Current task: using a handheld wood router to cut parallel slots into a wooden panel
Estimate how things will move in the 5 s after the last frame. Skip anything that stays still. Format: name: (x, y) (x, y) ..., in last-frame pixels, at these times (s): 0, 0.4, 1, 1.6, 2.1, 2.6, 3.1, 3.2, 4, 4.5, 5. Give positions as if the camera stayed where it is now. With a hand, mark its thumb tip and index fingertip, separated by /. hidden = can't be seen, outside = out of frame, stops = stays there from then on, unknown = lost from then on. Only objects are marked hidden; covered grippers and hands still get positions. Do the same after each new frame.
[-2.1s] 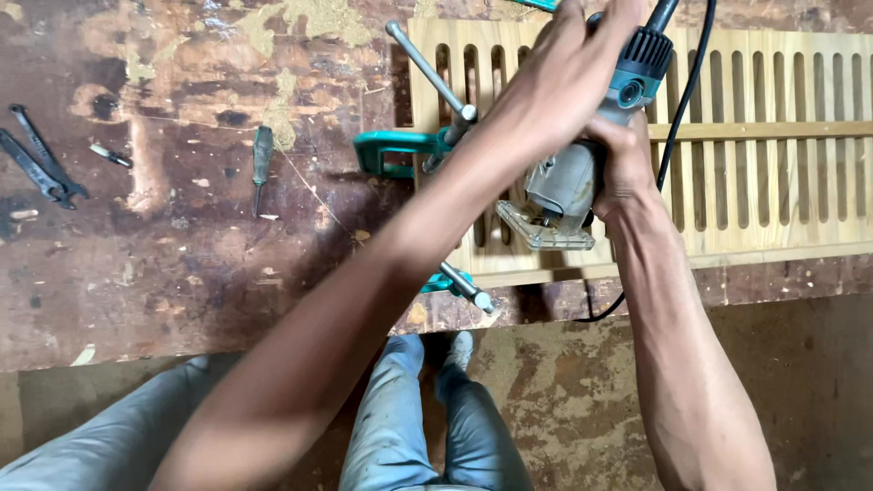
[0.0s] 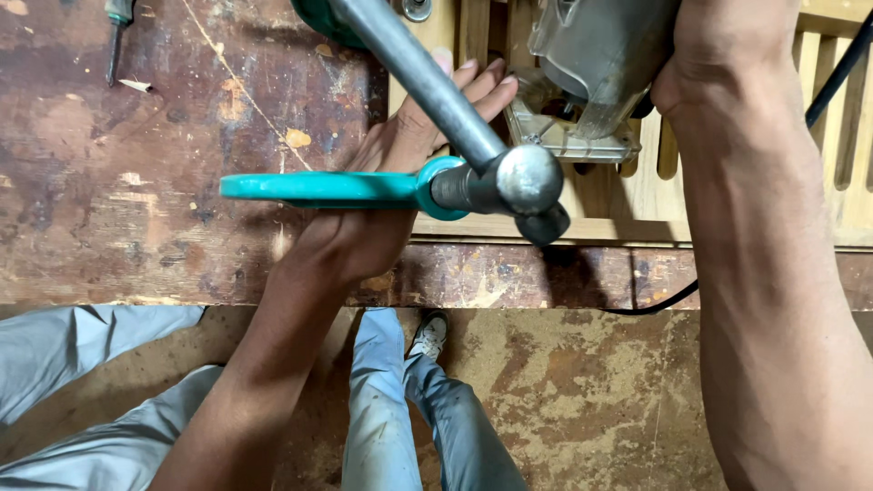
black and teal corded wood router: (611, 48) hidden hidden (689, 20) (691, 14) outside (730, 12) (735, 12) (730, 25) (727, 15) outside
left hand: (472, 135)/(516, 84) (474, 131)/(504, 68) (452, 85)/(499, 75) (453, 99)/(489, 73) (454, 90)/(516, 89) (475, 149)/(494, 66) (464, 127)/(501, 65) (465, 121)/(496, 52) (473, 68)/(501, 48) (473, 82)/(497, 46) (470, 92)/(499, 56)

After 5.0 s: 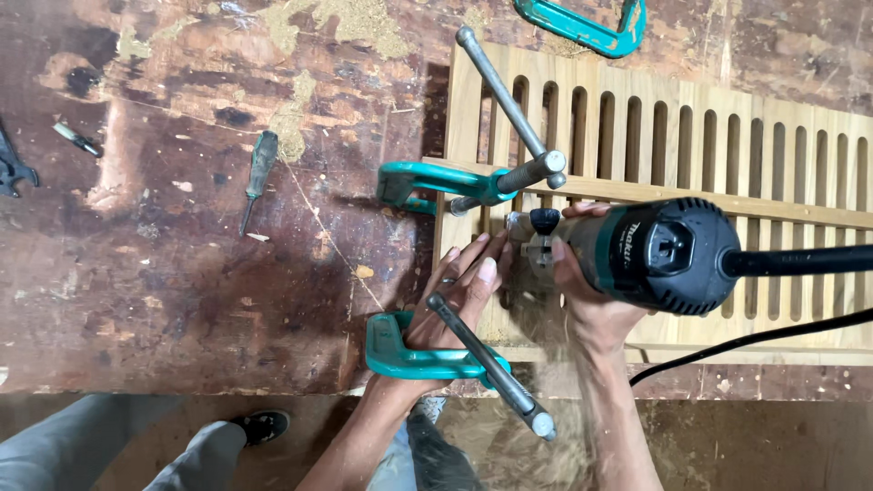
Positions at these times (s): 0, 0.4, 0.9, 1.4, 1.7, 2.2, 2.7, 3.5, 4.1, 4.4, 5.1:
black and teal corded wood router: (628, 252) (629, 239) (629, 226) (628, 218) (626, 217) (635, 218) (640, 223) (641, 257) (642, 273) (630, 283) (633, 267)
left hand: (493, 282)/(509, 251) (490, 274)/(513, 249) (491, 274)/(513, 247) (492, 274)/(516, 247) (496, 267)/(517, 248) (497, 253)/(523, 255) (482, 390)/(477, 339) (551, 363)/(524, 286) (553, 367)/(521, 294) (549, 376)/(530, 307) (513, 373)/(510, 341)
right hand: (555, 241)/(603, 213) (550, 221)/(587, 200) (554, 210)/(588, 191) (555, 204)/(590, 184) (550, 204)/(579, 184) (554, 219)/(595, 185) (570, 233)/(628, 195) (571, 260)/(605, 238) (568, 278)/(591, 259) (555, 279)/(580, 268) (566, 270)/(590, 256)

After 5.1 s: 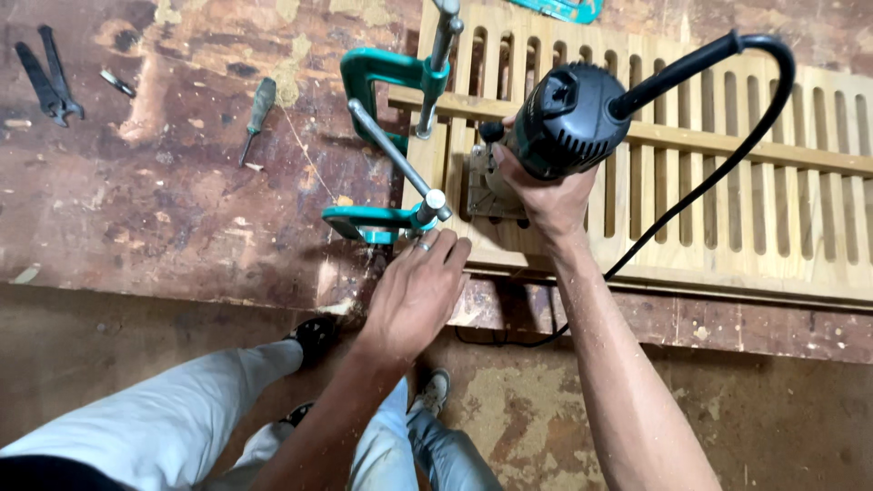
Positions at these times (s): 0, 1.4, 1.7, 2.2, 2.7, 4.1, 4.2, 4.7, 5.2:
black and teal corded wood router: (550, 136) (554, 153) (550, 156) (554, 171) (550, 172) (547, 166) (545, 160) (552, 133) (555, 111)
left hand: (469, 280)/(466, 250) (495, 267)/(475, 202) (497, 264)/(476, 199) (485, 258)/(475, 230) (483, 259)/(472, 231) (487, 261)/(470, 236) (491, 258)/(471, 235) (501, 263)/(471, 216) (499, 264)/(474, 199)
right hand: (494, 146)/(511, 128) (499, 173)/(523, 137) (500, 174)/(522, 141) (494, 177)/(506, 161) (489, 175)/(507, 154) (484, 169)/(503, 150) (484, 164)/(503, 146) (493, 149)/(526, 109) (495, 126)/(520, 98)

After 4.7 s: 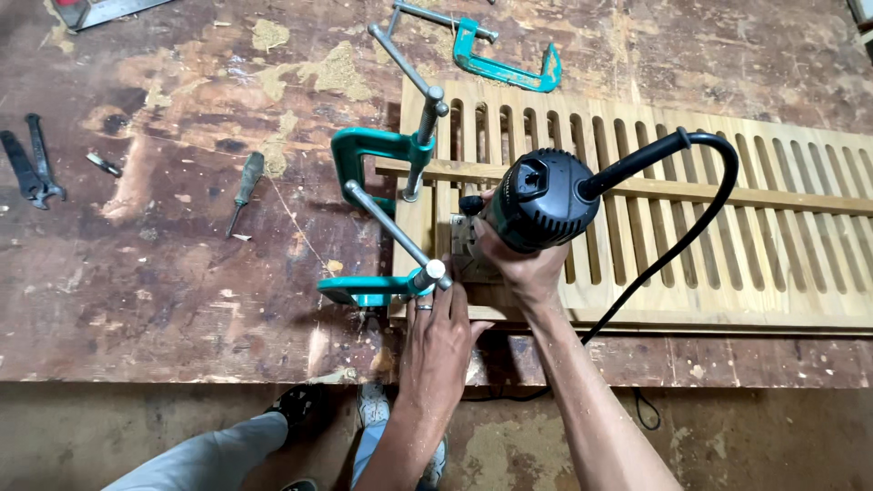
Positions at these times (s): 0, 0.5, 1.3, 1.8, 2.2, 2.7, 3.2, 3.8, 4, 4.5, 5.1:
black and teal corded wood router: (529, 209) (530, 189) (525, 165) (527, 161) (525, 159) (520, 161) (520, 164) (532, 173) (529, 180) (529, 197) (529, 215)
left hand: (491, 328)/(457, 283) (489, 330)/(459, 268) (501, 327)/(462, 252) (501, 330)/(457, 239) (478, 290)/(434, 217) (467, 269)/(427, 211) (465, 270)/(434, 212) (467, 296)/(444, 227) (458, 295)/(442, 226) (447, 312)/(435, 246) (465, 307)/(452, 286)
right hand: (475, 226)/(503, 189) (475, 205)/(497, 178) (476, 184)/(494, 157) (478, 180)/(497, 149) (475, 179)/(495, 148) (471, 182)/(491, 151) (471, 181)/(494, 150) (470, 195)/(520, 166) (475, 196)/(508, 175) (468, 213)/(508, 183) (465, 226)/(512, 193)

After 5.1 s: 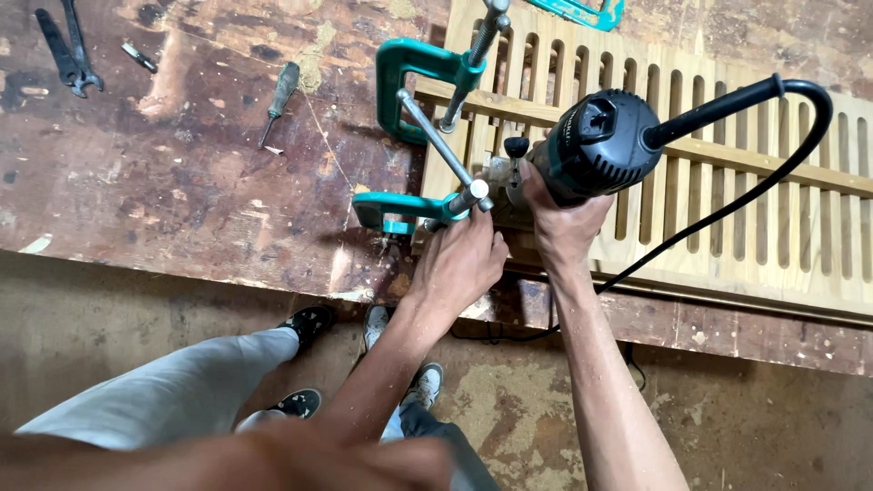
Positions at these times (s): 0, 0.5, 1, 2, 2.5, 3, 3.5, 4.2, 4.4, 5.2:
black and teal corded wood router: (581, 155) (581, 172) (577, 183) (575, 112) (578, 101) (586, 101) (584, 138) (583, 143) (581, 128) (580, 74)
left hand: (498, 243)/(486, 221) (494, 250)/(482, 217) (491, 250)/(482, 212) (497, 213)/(489, 142) (492, 206)/(479, 134) (493, 214)/(485, 146) (489, 250)/(491, 167) (492, 248)/(493, 170) (494, 244)/(493, 169) (512, 173)/(502, 152)
right hand: (512, 160)/(568, 131) (506, 176)/(549, 148) (509, 186)/(549, 157) (510, 122)/(562, 95) (512, 112)/(556, 90) (523, 111)/(554, 83) (528, 148)/(559, 120) (527, 151)/(551, 130) (528, 144)/(579, 107) (547, 70)/(560, 72)

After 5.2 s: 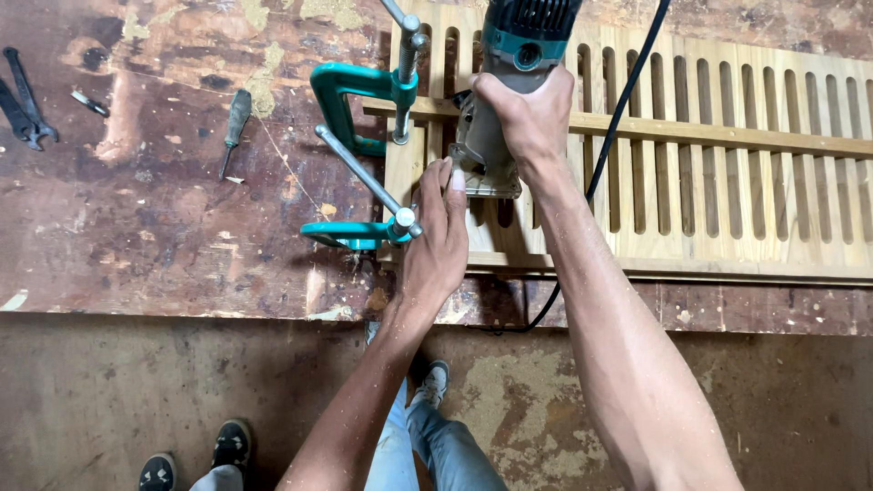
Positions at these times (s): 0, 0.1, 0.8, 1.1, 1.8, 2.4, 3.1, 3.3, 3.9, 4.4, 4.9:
black and teal corded wood router: (513, 75) (513, 69) (538, 69) (547, 81) (557, 103) (562, 132) (560, 144) (559, 144) (557, 143) (553, 121) (555, 106)
left hand: (456, 183)/(450, 159) (456, 182)/(450, 157) (501, 180)/(477, 163) (504, 190)/(481, 168) (498, 210)/(478, 176) (497, 227)/(484, 179) (484, 226)/(482, 184) (480, 226)/(480, 185) (475, 223)/(474, 188) (476, 209)/(475, 175) (478, 194)/(476, 150)
right hand: (477, 76)/(494, 74) (477, 71)/(495, 62) (508, 76)/(518, 71) (515, 85)/(530, 79) (518, 106)/(530, 98) (501, 151)/(524, 126) (502, 155)/(529, 125) (501, 155)/(530, 124) (498, 148)/(521, 124) (490, 129)/(514, 108) (495, 117)/(524, 94)

